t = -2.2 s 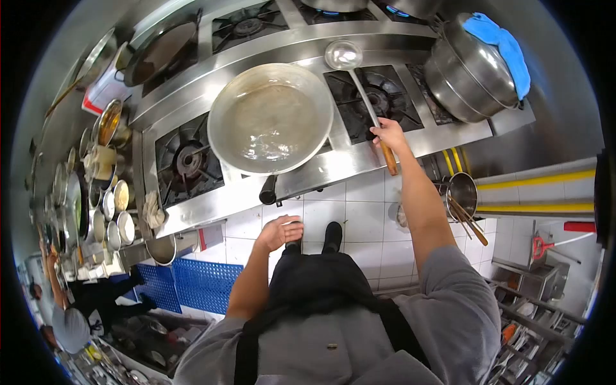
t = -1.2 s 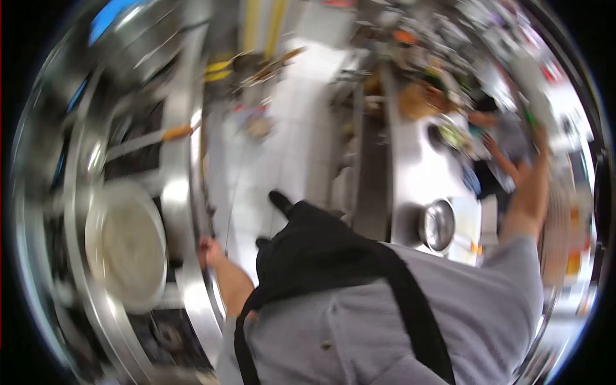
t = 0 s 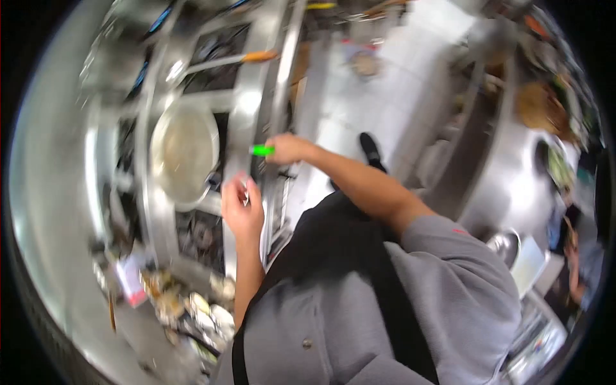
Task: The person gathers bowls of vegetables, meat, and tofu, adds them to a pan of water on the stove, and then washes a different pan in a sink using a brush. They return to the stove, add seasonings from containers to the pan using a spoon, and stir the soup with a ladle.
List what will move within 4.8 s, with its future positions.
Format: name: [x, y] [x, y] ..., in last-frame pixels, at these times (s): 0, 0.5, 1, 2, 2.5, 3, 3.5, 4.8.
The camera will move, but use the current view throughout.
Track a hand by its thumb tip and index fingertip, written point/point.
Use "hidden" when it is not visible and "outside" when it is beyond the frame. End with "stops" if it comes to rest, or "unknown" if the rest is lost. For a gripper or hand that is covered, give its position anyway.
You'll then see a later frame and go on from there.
long steel ladle with wooden handle: [218, 63] [218, 63] [218, 63] [218, 63] [218, 63] [198, 65] [203, 39] [203, 39]
steel bowl of lettuce and cabbage: [559, 168] [559, 168] [559, 168] [531, 135] [406, 29] [140, 166] [256, 54] [541, 157]
left hand: [254, 178]/[246, 172] [368, 139]/[370, 132] [492, 146]/[490, 142] [501, 101]/[499, 108] [362, 40]/[365, 44] [138, 193]/[143, 191] [224, 81]/[225, 78] [533, 141]/[530, 142]

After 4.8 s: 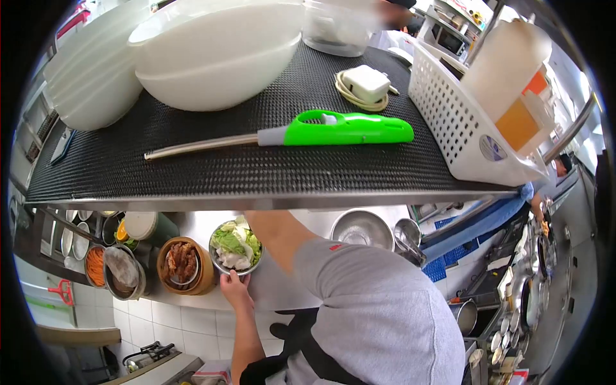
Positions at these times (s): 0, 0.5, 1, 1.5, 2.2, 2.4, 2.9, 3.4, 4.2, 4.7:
small steel bowl for tofu and meat: hidden [246, 210] [294, 289] [290, 288] [290, 287] [289, 287] [287, 301] outside outside outside
tofu, meat and broccoli mix: hidden [246, 208] [296, 283] [291, 281] [291, 278] [288, 279] [281, 295] outside outside outside
left hand: [231, 268]/[235, 270] [244, 275]/[248, 272] [263, 296]/[270, 296] [267, 297]/[268, 298] [271, 300]/[271, 299] [271, 299]/[272, 301] [277, 320]/[281, 325] outside outside outside
right hand: [224, 168]/[226, 172] [268, 216]/[265, 223] [318, 290]/[317, 292] [314, 288]/[313, 289] [313, 287]/[313, 289] [312, 287]/[313, 289] [310, 291]/[313, 295] [303, 375]/[313, 373] [268, 377]/[278, 377] outside

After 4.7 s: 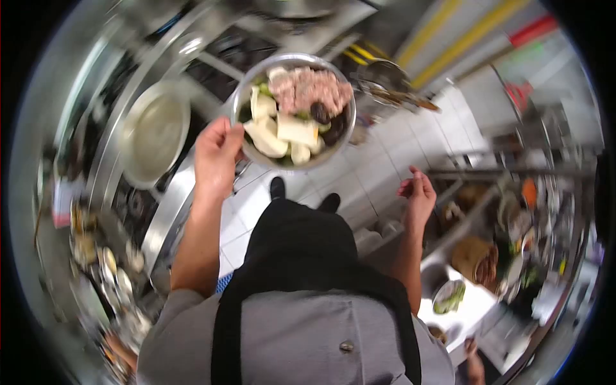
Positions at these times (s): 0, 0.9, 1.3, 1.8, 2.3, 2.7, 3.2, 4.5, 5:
long steel ladle with wooden handle: [223, 67] [185, 69] [194, 73] [186, 72] [158, 121] [137, 134] [125, 139] [122, 133] [123, 129]
small steel bowl for tofu and meat: [294, 112] [139, 136] [137, 131] [122, 124] [119, 119] [118, 127] [118, 122] [109, 125] [114, 121]
tofu, meat and broccoli mix: [294, 113] [148, 134] [155, 131] [158, 136] stops
left hand: [237, 126]/[237, 139] [123, 137]/[124, 133] [124, 133]/[126, 126] [116, 139]/[117, 129] [115, 137]/[113, 130] [111, 146]/[110, 140] [112, 142]/[111, 136] stops
right hand: [418, 172]/[409, 167] [245, 89]/[251, 80] [250, 89]/[256, 83] [273, 99]/[277, 89] [246, 121]/[245, 109] [208, 120]/[201, 102] [201, 127]/[193, 111] [206, 117]/[190, 102] [212, 116]/[197, 101]

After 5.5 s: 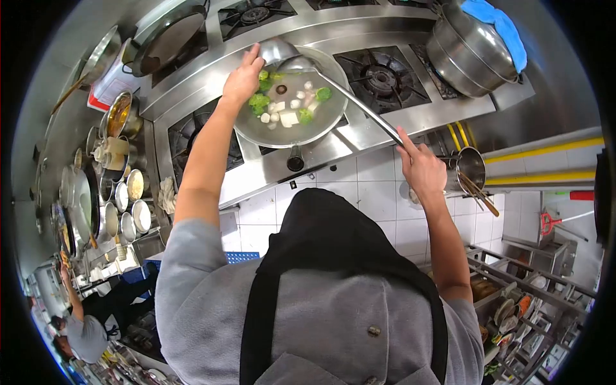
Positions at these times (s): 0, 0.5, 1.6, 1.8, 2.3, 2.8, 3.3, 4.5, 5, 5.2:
long steel ladle with wooden handle: [348, 95] [354, 101] [354, 91] [357, 85] [366, 72] [358, 78] [330, 71] [402, 88] hidden hidden
small steel bowl for tofu and meat: [277, 54] [278, 56] [271, 53] [256, 45] [273, 45] [200, 39] [218, 65] outside [460, 227] [458, 245]
left hand: [249, 62]/[251, 56] [244, 58]/[244, 51] [247, 61]/[249, 55] [247, 61]/[249, 54] [241, 53]/[241, 44] [219, 64]/[217, 58] [194, 86]/[189, 84] [347, 2]/[341, 2] [459, 219]/[457, 219] [458, 240]/[456, 240]
right hand: [402, 148]/[401, 126] [404, 151]/[403, 130] [408, 141]/[406, 120] [414, 133]/[411, 112] [424, 110]/[418, 91] [420, 107]/[413, 89] [386, 91]/[377, 75] [410, 111]/[408, 111] [446, 291]/[442, 293] [455, 305]/[449, 305]

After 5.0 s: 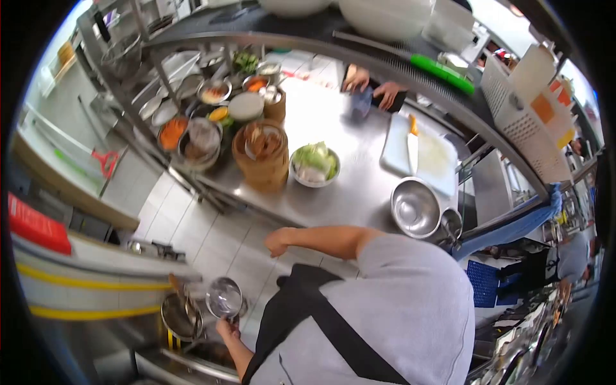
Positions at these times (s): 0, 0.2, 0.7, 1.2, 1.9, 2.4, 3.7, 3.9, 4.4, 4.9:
small steel bowl for tofu and meat: [224, 298] [227, 267] [157, 214] [125, 162] [114, 122] [133, 91] [136, 115] [135, 111] [135, 109] [133, 106]
left hand: [225, 312]/[225, 309] [227, 275]/[228, 274] [154, 217]/[155, 224] [122, 170]/[123, 174] [108, 124]/[108, 129] [111, 94]/[112, 97] [132, 106]/[133, 108] stops
right hand: [273, 257]/[276, 250] [268, 232]/[273, 229] [170, 190]/[172, 191] [127, 153]/[128, 163] [121, 117]/[129, 115] [136, 87]/[139, 86] [137, 126]/[137, 128] [137, 117]/[138, 117] [135, 106]/[135, 107] [131, 103]/[132, 105]

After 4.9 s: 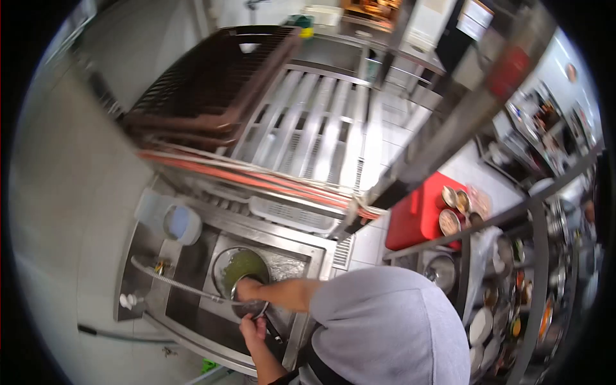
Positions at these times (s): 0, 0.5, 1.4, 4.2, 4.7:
small steel bowl for tofu and meat: [249, 297] [238, 295] [382, 306] hidden hidden
small pan with black handle: [241, 271] [241, 271] [241, 271] hidden [241, 296]
left hand: [252, 312]/[254, 307] [235, 296]/[234, 281] [356, 321]/[354, 295] unknown
right hand: [242, 296]/[243, 294] [266, 278]/[268, 275] [400, 319]/[393, 305] unknown

